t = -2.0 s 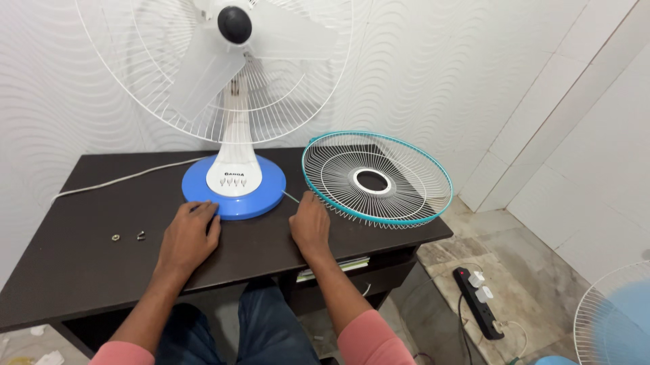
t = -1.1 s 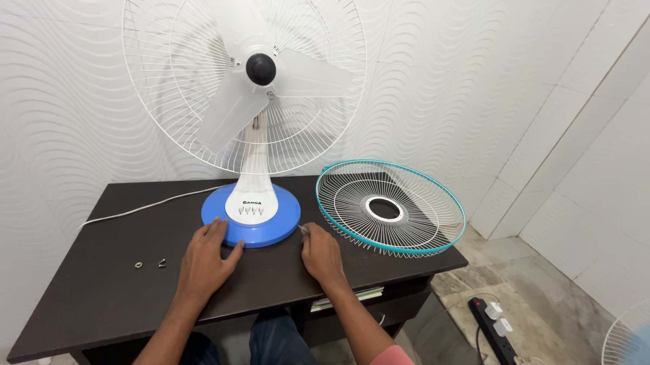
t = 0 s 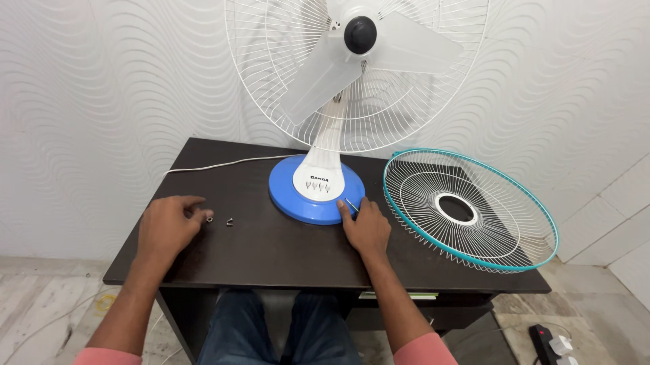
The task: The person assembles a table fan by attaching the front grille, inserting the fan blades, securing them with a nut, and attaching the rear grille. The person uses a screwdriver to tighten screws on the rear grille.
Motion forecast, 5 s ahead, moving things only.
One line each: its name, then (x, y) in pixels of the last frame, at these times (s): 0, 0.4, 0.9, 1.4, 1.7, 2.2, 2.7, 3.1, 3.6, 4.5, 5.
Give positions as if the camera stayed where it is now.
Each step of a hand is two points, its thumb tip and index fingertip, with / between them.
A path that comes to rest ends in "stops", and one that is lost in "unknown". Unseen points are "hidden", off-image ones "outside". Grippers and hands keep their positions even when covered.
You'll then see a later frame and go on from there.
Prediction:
small green screwdriver: (352, 207) (353, 209) (356, 187) (356, 138) hidden hidden hidden hidden hidden hidden hidden
small metal nut: (208, 218) (216, 214) (271, 146) hidden hidden hidden hidden hidden hidden hidden hidden
left hand: (208, 212)/(201, 199) (216, 212)/(217, 208) (269, 145)/(276, 148) (313, 104)/(317, 101) (313, 107)/(318, 104) (323, 96)/(328, 93) (314, 114)/(320, 111) (316, 105)/(321, 102) (312, 127)/(317, 125) (305, 107)/(312, 105) (306, 100)/(314, 98)
right hand: (340, 204)/(360, 209) (342, 204)/(360, 211) (339, 181)/(350, 173) (349, 124)/(350, 121) (354, 109)/(352, 107) (356, 107)/(352, 106) (354, 112)/(347, 112) (355, 114)/(346, 115) stops

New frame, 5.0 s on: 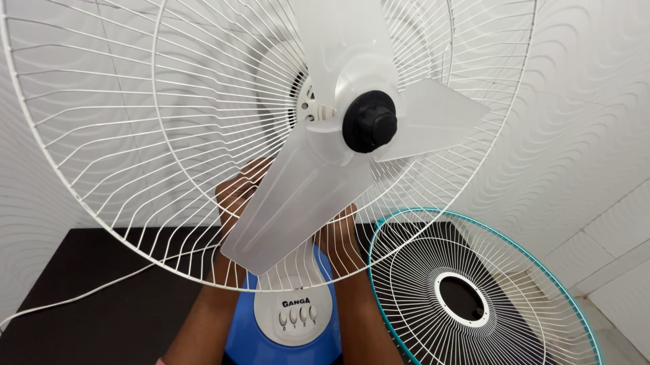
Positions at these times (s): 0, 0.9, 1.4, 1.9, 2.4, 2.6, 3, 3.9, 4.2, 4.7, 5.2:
small green screwdriver: hidden hidden hidden hidden (343, 260) (343, 287) (324, 333) outside outside outside outside
left hand: (263, 179)/(274, 173) (254, 202)/(266, 198) (245, 199)/(258, 194) (245, 168)/(258, 164) (136, 230)/(153, 222) (89, 297)/(104, 278) outside outside outside outside outside
right hand: (342, 184)/(322, 179) (342, 185)/(320, 181) (343, 183)/(319, 179) (348, 184)/(321, 178) (366, 234)/(340, 220) (373, 262)/(349, 244) (315, 324)/(296, 323) outside outside outside outside

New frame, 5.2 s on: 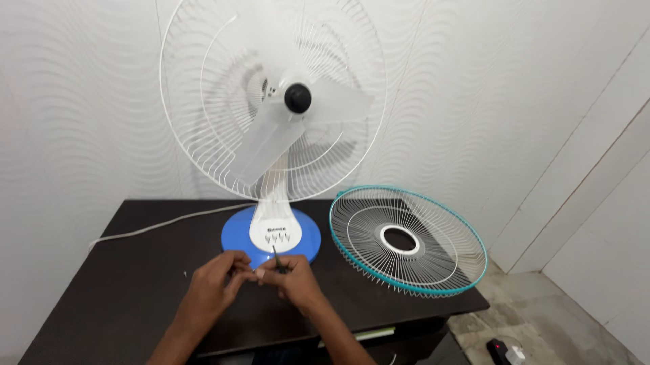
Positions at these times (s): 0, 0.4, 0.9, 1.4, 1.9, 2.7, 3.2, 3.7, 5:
teal-rimmed fan grille: (402, 239) (402, 239) (402, 239) (402, 239) (402, 239) (402, 239) (396, 230) (394, 234) (396, 225)
small green screwdriver: (278, 263) (277, 258) (282, 268) (290, 269) (328, 269) (368, 263) (435, 225) (418, 227) (406, 217)
small metal screw: (185, 274) (185, 274) (185, 274) (251, 272) (310, 270) (356, 258) (375, 232) hidden hidden
left hand: (248, 274)/(244, 261) (251, 271)/(245, 256) (183, 263)/(187, 246) (214, 267)/(211, 267) (303, 274)/(305, 263) (343, 262)/(343, 258) (372, 244)/(371, 244) (394, 235)/(391, 233) (400, 224)/(397, 204)
right hand: (260, 274)/(260, 276) (261, 265)/(260, 271) (268, 280)/(271, 278) (282, 280)/(283, 276) (313, 272)/(318, 273) (354, 261)/(357, 260) (425, 236)/(431, 237) (414, 242)/(417, 240) (396, 227)/(399, 231)

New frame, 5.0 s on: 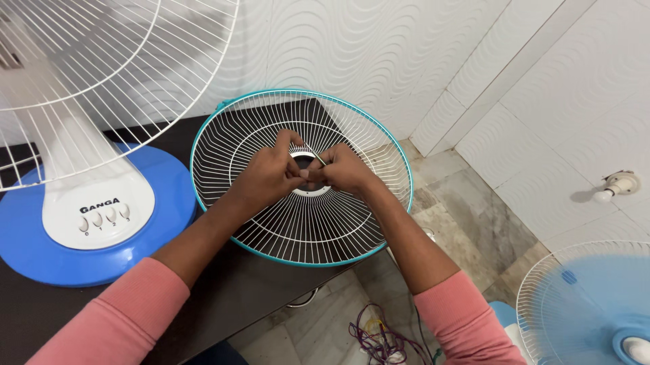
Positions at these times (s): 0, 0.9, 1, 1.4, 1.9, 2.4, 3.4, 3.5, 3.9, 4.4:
small green screwdriver: (319, 158) (312, 171) (312, 171) (307, 175) (309, 175) (304, 176) (307, 182) (305, 182) (304, 187) (280, 174)
left hand: (308, 175)/(302, 146) (284, 202)/(284, 183) (284, 202)/(285, 183) (288, 208)/(290, 185) (294, 211)/(295, 191) (294, 209)/(296, 192) (283, 209)/(278, 161) (279, 211)/(272, 165) (276, 215)/(268, 175) (276, 212)/(264, 178)
right hand: (304, 175)/(309, 180) (308, 193)/(312, 191) (308, 194)/(313, 190) (308, 192)/(317, 184) (312, 196)/(316, 189) (308, 191)/(312, 189) (303, 198)/(314, 192) (305, 197)/(312, 190) (308, 195)/(302, 185) (283, 182)/(280, 179)

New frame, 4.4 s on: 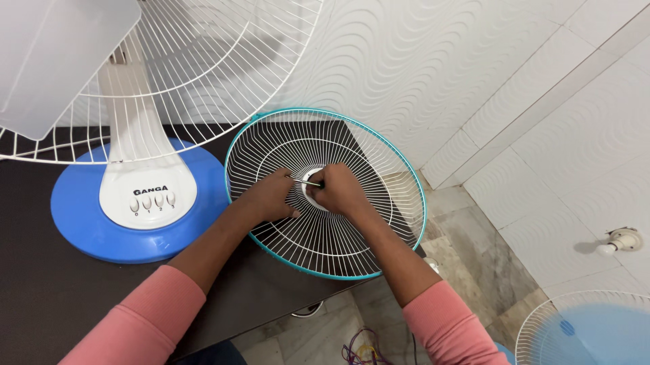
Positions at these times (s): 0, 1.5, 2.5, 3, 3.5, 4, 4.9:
small green screwdriver: (309, 182) (310, 180) (354, 170) (351, 170) (358, 170) (372, 167) (369, 166)
right hand: (311, 190)/(307, 187) (305, 190)/(315, 191) (351, 180)/(350, 175) (348, 180)/(349, 175) (351, 178)/(360, 177) (366, 175)/(363, 171) (365, 175)/(363, 172)

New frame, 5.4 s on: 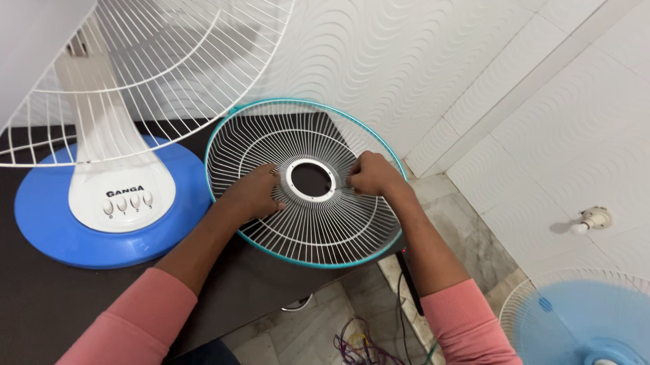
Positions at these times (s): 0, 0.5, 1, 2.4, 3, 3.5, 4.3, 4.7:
white table fan with blue base: (89, 83) (89, 83) (89, 83) (111, 45) (106, 47) (54, 44) outside outside
small green screwdriver: (354, 170) (372, 169) (441, 209) (162, 179) (238, 196) (243, 212) hidden hidden
left hand: (283, 208)/(278, 180) (288, 180)/(282, 153) (279, 271)/(286, 245) (71, 57)/(74, 38) (84, 55)/(84, 39) (68, 48)/(65, 31) outside outside
right hand: (352, 180)/(354, 179) (365, 166)/(365, 168) (435, 200)/(419, 212) (124, 169)/(146, 148) (205, 201)/(234, 179) (237, 222)/(249, 211) (248, 200)/(258, 195) (267, 195)/(271, 191)

